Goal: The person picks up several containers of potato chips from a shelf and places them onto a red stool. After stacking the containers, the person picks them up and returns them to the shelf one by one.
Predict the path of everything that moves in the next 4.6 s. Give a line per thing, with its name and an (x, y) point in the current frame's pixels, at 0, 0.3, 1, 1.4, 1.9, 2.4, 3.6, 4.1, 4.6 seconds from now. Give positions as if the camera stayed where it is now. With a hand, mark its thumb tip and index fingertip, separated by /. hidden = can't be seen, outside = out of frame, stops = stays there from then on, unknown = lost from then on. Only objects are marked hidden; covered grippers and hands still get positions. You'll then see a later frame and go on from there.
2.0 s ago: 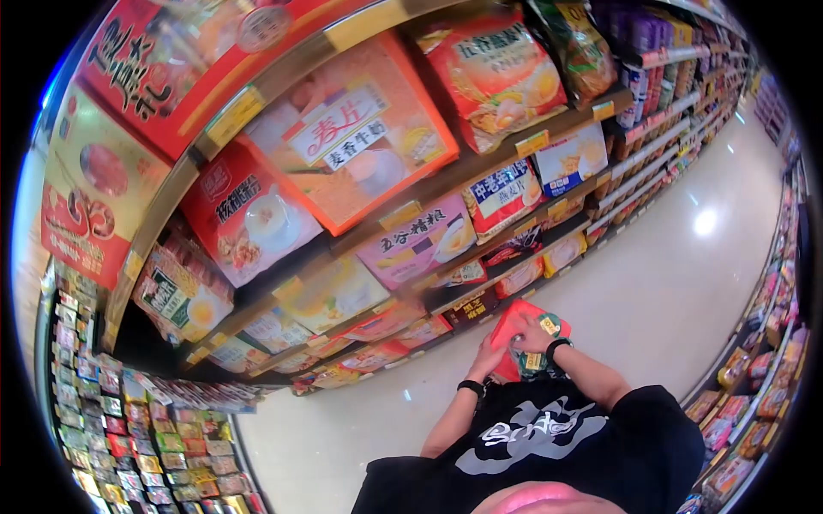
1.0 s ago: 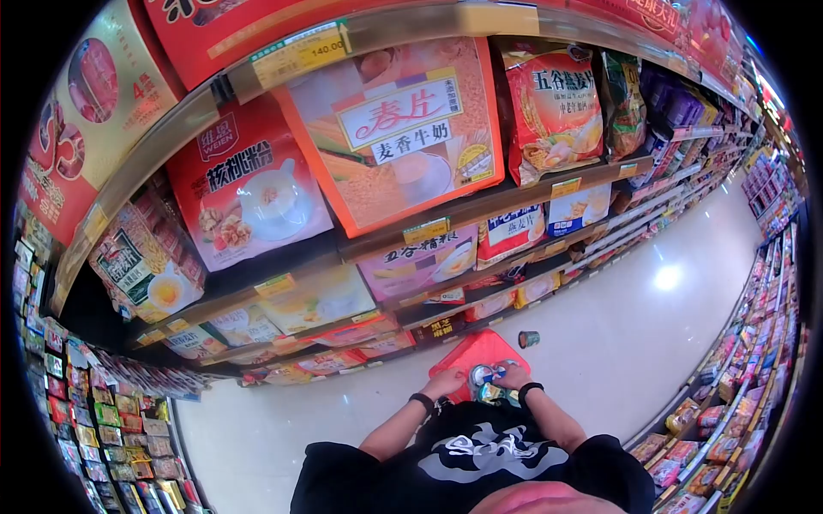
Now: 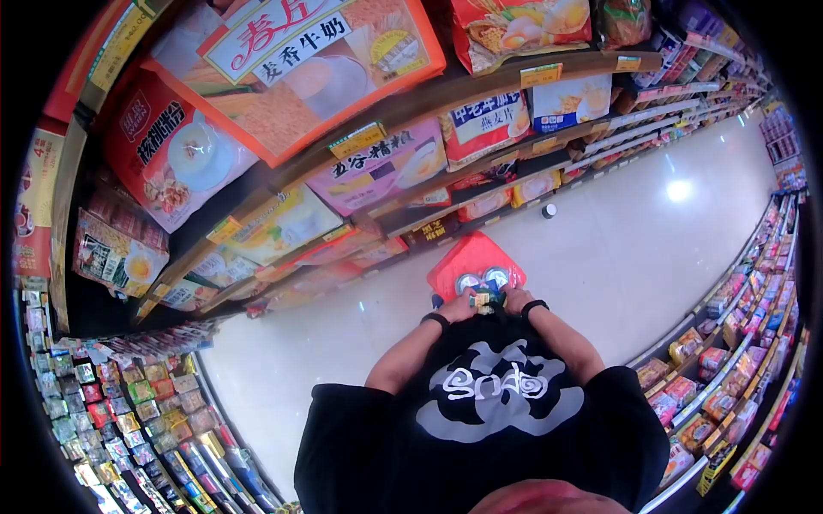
left hand: (478, 309)/(473, 292) (479, 308)/(469, 292) (478, 305)/(470, 294) (479, 307)/(469, 294) (475, 307)/(467, 297) (473, 310)/(464, 301) (483, 389)/(480, 388) (534, 359)/(529, 366) (607, 271)/(603, 277)
right hand: (498, 316)/(502, 287) (504, 308)/(501, 290) (503, 310)/(499, 288) (504, 311)/(500, 288) (495, 317)/(499, 290) (492, 314)/(496, 290) (598, 356)/(597, 340) (612, 316)/(610, 314) (639, 305)/(640, 309)

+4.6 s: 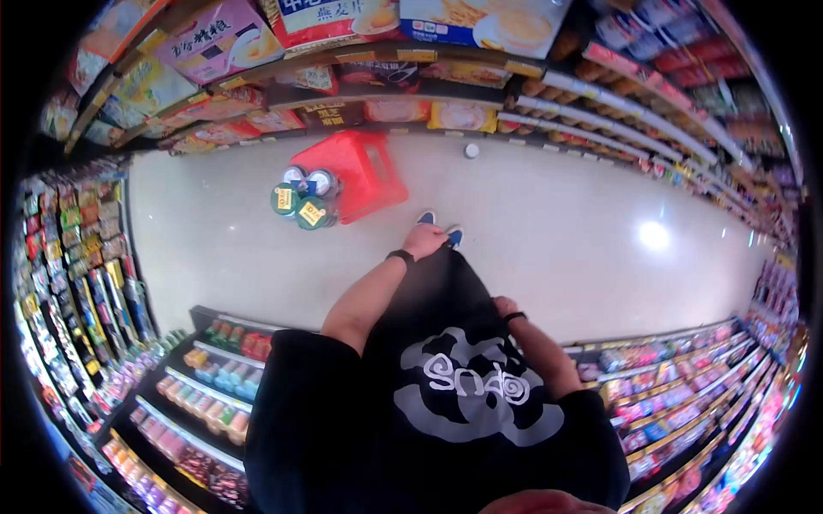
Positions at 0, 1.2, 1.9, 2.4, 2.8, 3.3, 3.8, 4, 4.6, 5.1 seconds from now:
green chip cup with yellow label: (471, 152) (471, 152) (468, 151) (454, 163) (420, 166) (457, 183) (502, 271) (476, 275) (404, 301) (389, 287)
left hand: (445, 237)/(440, 241) (490, 218)/(461, 223) (495, 209)/(470, 216) (499, 211)/(471, 214) (500, 215)/(475, 215) (467, 207)/(463, 207) (462, 228)/(493, 209) (432, 263)/(464, 235) (373, 298)/(386, 279) (364, 290)/(367, 269)
right hand: (486, 300)/(489, 305) (471, 168)/(472, 164) (472, 176)/(471, 163) (458, 178)/(456, 170) (445, 180)/(429, 174) (502, 184)/(471, 194) (529, 250)/(506, 268) (492, 256)/(462, 265) (402, 321)/(371, 299) (367, 302)/(362, 277)

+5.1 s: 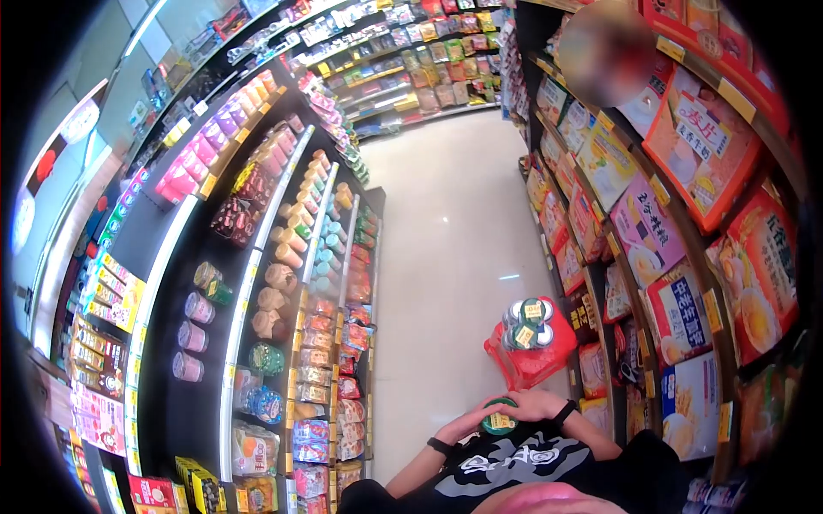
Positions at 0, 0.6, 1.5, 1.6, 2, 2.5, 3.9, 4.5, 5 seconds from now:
green chip cup with yellow label: (499, 418) (534, 387) (531, 374) (520, 376) (456, 388) (401, 398) (302, 324) (295, 348) (301, 361)
left hand: (499, 401)/(507, 397) (536, 388)/(531, 371) (536, 394)/(534, 362) (525, 396)/(522, 365) (459, 406)/(448, 380) (411, 415)/(391, 390) (301, 326)/(301, 322) (297, 356)/(292, 344) (306, 370)/(301, 352)
right hand: (498, 408)/(504, 397) (535, 375)/(535, 379) (527, 359)/(526, 367) (514, 362)/(518, 371) (444, 378)/(460, 377) (382, 394)/(397, 389) (301, 324)/(290, 318) (299, 357)/(287, 338) (301, 371)/(293, 347)

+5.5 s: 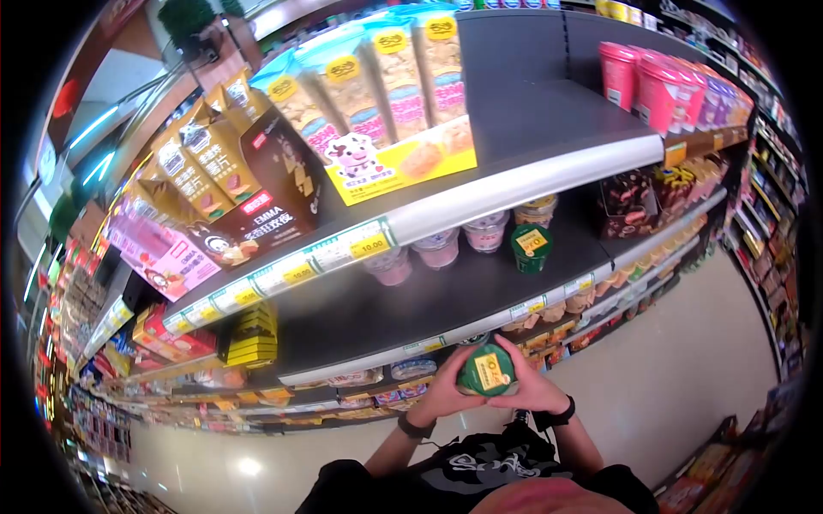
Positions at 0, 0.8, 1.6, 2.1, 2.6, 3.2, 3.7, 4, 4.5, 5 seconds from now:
green chip cup with yellow label: (487, 371) (437, 282) (436, 288) (438, 299) stops
left hand: (486, 398)/(479, 346) (452, 298)/(429, 271) (426, 293)/(421, 274) (416, 290)/(425, 280) (413, 289)/(417, 279) (429, 303)/(429, 287) (426, 309)/(425, 294) stops
right hand: (489, 406)/(498, 336) (438, 302)/(432, 271) (430, 302)/(443, 274) (450, 288)/(445, 281) (454, 287)/(444, 281) (458, 286)/(443, 274) (459, 293)/(445, 282) stops

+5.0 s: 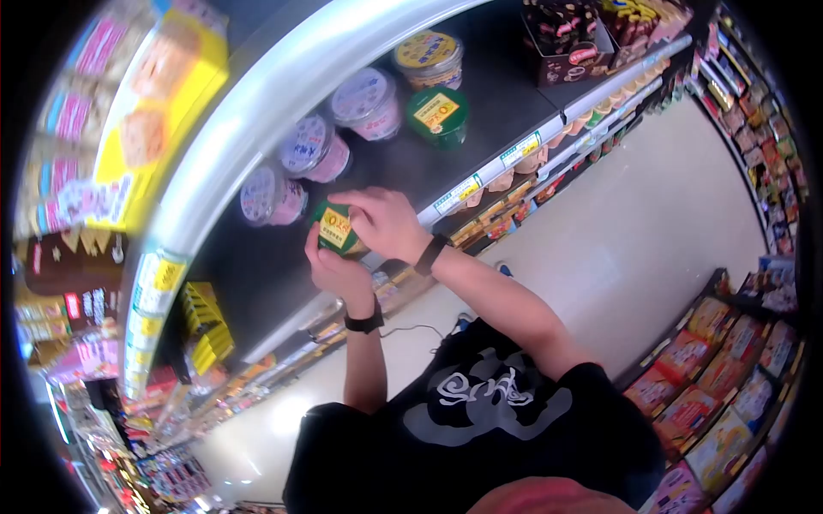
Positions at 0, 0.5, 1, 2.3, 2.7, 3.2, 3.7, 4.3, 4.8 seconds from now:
left hand: (322, 247)/(316, 224) (321, 253)/(318, 228) (329, 243)/(315, 231) stops
right hand: (357, 211)/(337, 200) (357, 215)/(339, 198) (346, 243)/(336, 201) (336, 258)/(328, 210) (336, 251)/(333, 208) (343, 245)/(336, 207) (338, 250)/(335, 208) (337, 252)/(335, 208) (342, 246)/(337, 206)

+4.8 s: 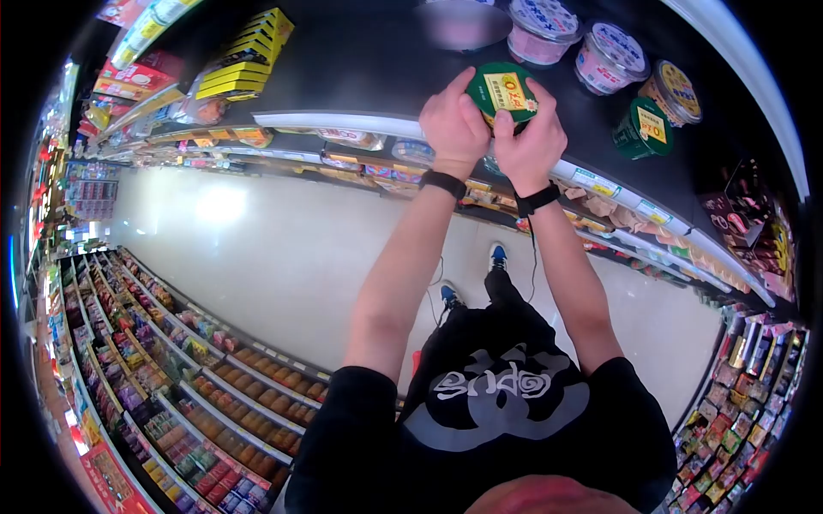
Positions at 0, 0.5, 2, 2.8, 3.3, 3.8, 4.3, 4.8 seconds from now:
left hand: (475, 97)/(473, 73) (473, 94)/(469, 86) (471, 95)/(469, 84) (471, 96)/(470, 88) stops

